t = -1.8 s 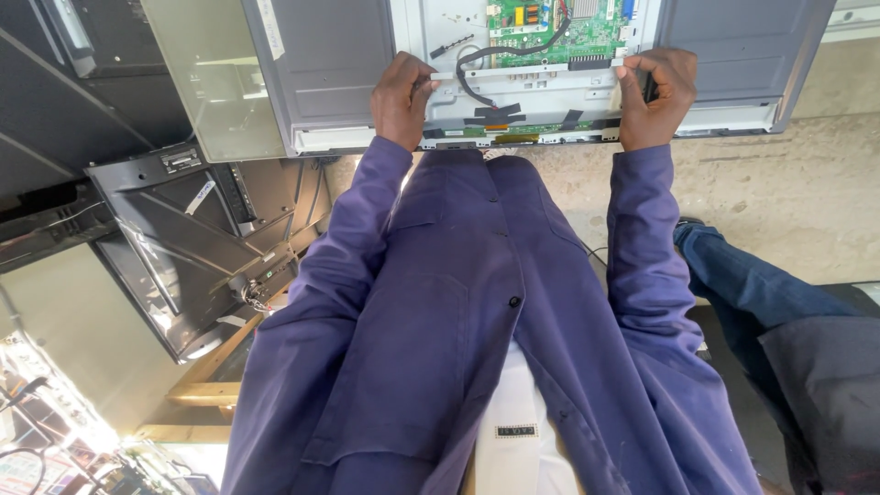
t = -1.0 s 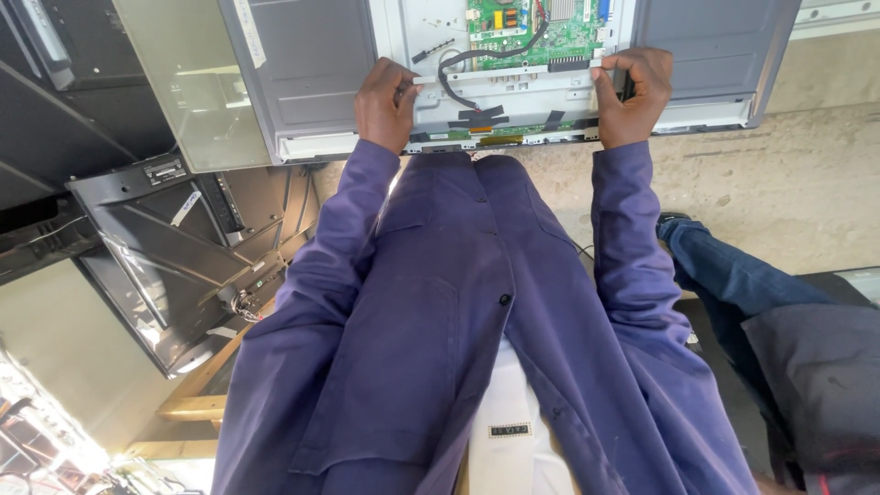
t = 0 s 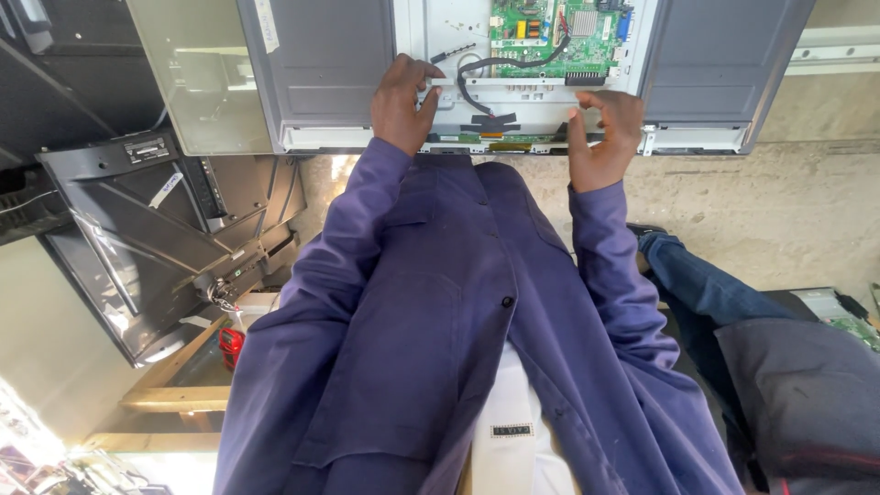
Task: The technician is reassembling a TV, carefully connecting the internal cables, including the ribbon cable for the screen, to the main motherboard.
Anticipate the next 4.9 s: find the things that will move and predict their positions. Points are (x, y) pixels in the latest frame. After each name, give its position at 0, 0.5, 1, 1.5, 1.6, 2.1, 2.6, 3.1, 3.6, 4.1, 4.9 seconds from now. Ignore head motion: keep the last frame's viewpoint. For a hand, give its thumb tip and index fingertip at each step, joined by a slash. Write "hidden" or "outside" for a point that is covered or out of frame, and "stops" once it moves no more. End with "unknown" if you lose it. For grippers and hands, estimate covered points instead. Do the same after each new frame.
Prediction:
black cable with orange connector: (470, 65) (465, 95) (468, 120) (449, 67) stops
long white metal bracket: (520, 83) (529, 114) (528, 138) (514, 118) (514, 107) (517, 76) stops
left hand: (434, 88)/(439, 81) (432, 112)/(444, 101) (439, 129)/(447, 128) (430, 118)/(436, 107) (431, 110)/(435, 94) (444, 120)/(446, 119) (438, 123)/(447, 125) (437, 124)/(447, 127) (486, 148)/(478, 138) (475, 138)/(471, 136) (453, 138)/(449, 141)
right hand: (573, 105)/(577, 99) (487, 137)/(484, 101) (491, 167)/(489, 137) (513, 149)/(515, 133) (516, 154)/(518, 142) (514, 127)/(518, 126) (518, 121)/(515, 127) (515, 138)/(509, 136) (494, 138)/(490, 136) (491, 130)/(491, 129) (512, 109)/(508, 113)

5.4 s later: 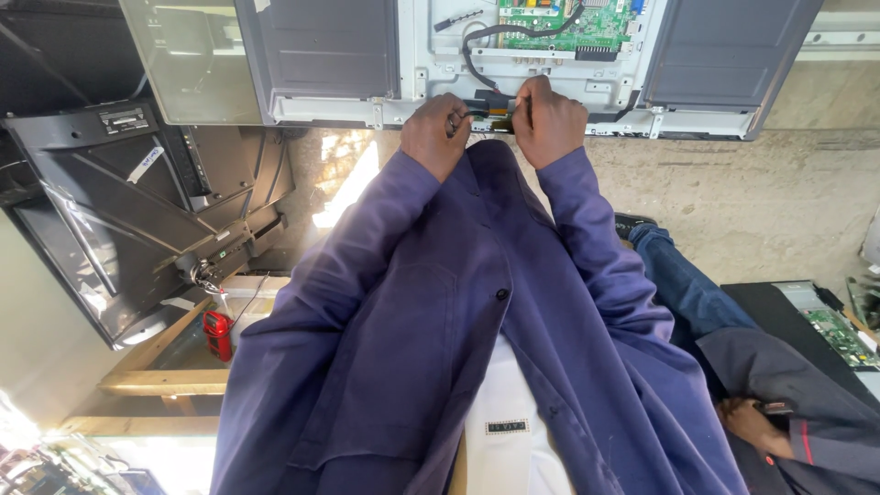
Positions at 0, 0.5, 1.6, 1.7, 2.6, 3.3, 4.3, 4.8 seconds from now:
black cable with orange connector: (476, 34) (476, 34) (476, 34) (476, 34) (476, 34) (469, 37) (474, 46) (495, 18)
left hand: (465, 118)/(462, 121) (466, 120)/(462, 121) (477, 115)/(473, 117) (469, 110)/(468, 113) (451, 96)/(454, 99) (453, 93)/(454, 99) (451, 94)/(453, 98) (462, 101)/(463, 103)
right hand: (525, 102)/(525, 100) (509, 107)/(522, 89) (476, 117)/(473, 118) (475, 124)/(470, 115) (499, 122)/(499, 116) (507, 121)/(500, 123) (500, 101)/(504, 103) (505, 84)/(513, 84)

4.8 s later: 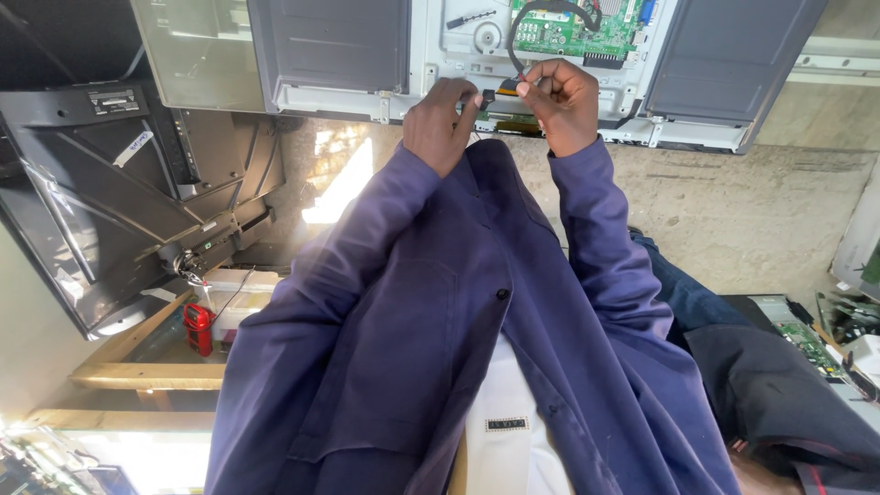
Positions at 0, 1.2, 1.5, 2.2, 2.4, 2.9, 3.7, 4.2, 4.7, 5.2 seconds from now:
black cable with orange connector: (520, 14) (476, 12) (471, 18) (474, 26) (473, 24) (482, 23) (483, 25) stops
left hand: (476, 97)/(475, 100) (446, 67)/(453, 60) (449, 65)/(456, 62) (469, 61)/(463, 68) (475, 63)/(469, 68) (495, 107)/(479, 98) (482, 113)/(472, 112) (482, 114)/(471, 116) (478, 112)/(467, 114) (487, 103)/(478, 97)
right hand: (518, 83)/(526, 84) (479, 29)/(485, 25) (477, 47)/(483, 44) (476, 64)/(489, 66) (490, 61)/(490, 74) (527, 100)/(520, 87) (502, 88)/(503, 91) (512, 94)/(512, 101) stops

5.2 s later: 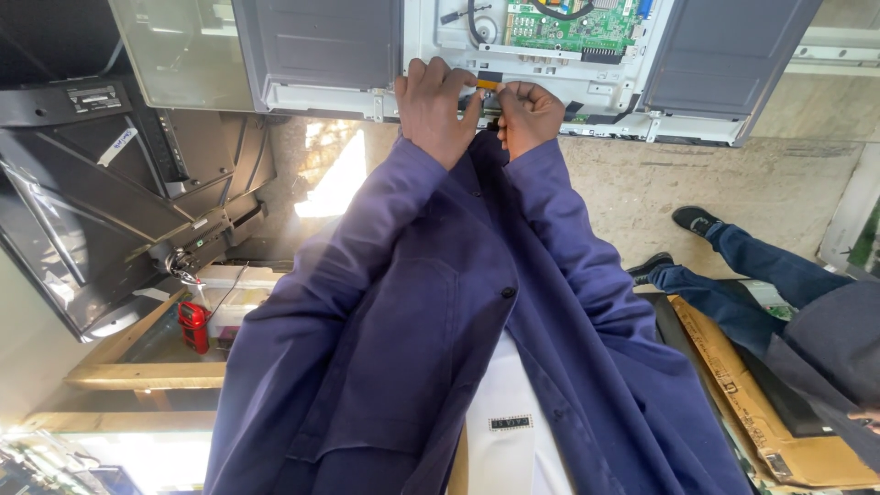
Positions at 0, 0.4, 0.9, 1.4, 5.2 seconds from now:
black cable with orange connector: (472, 14) (474, 12) (472, 17) (474, 16) (495, 34)
left hand: (478, 91)/(468, 84) (471, 20)/(458, 36) (467, 34)/(457, 30) (480, 42)/(457, 42) (479, 52)/(458, 39)
right hand: (500, 82)/(500, 94) (499, 87)/(498, 98) (499, 89)/(497, 104) (494, 91)/(495, 107) (505, 108)/(506, 122)

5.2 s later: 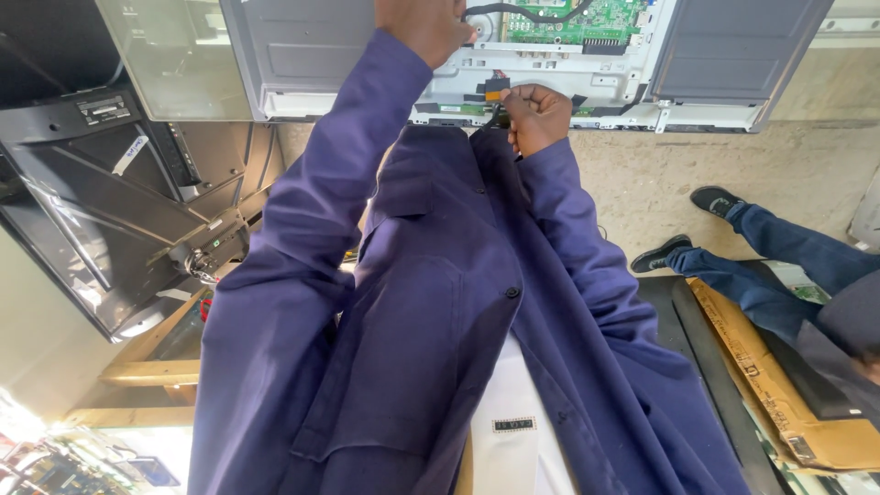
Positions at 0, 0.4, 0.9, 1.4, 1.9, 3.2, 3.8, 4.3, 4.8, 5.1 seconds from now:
black cable with orange connector: (492, 8) (469, 16) (491, 76) (485, 80) (491, 79) (502, 76) (503, 71) stops
left hand: (476, 29)/(453, 16) (496, 112)/(473, 106) (460, 103)/(455, 111) (450, 99)/(480, 93) (467, 102)/(476, 104) (457, 82)/(479, 89) (495, 96)/(488, 88) (498, 82)/(488, 84) stops
right hand: (504, 88)/(506, 103) (508, 94)/(506, 106) (507, 97)/(507, 108) (503, 103)/(510, 100) (503, 107)/(515, 108) (522, 101)/(524, 113) (520, 97)/(527, 97) (520, 92)/(529, 90) stops

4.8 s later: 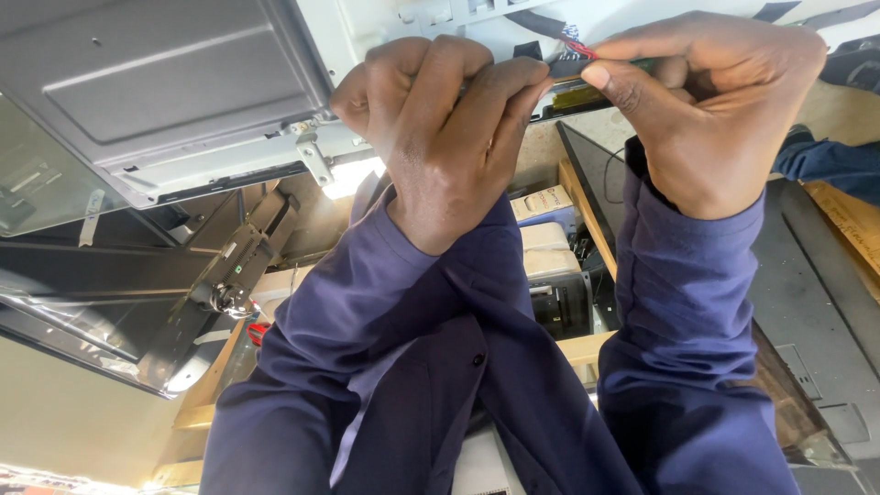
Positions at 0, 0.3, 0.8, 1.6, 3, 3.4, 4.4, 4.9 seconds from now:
black cable with orange connector: (547, 26) (547, 26) (549, 24) (546, 28) (544, 30) (544, 31) (541, 35) (535, 42)
left hand: (546, 64)/(534, 76) (549, 62)/(534, 77) (532, 50)/(534, 73) (528, 53)/(535, 77) (529, 56)/(534, 75) (528, 60)/(531, 74) (568, 41)/(570, 45) (476, 63)/(580, 53)

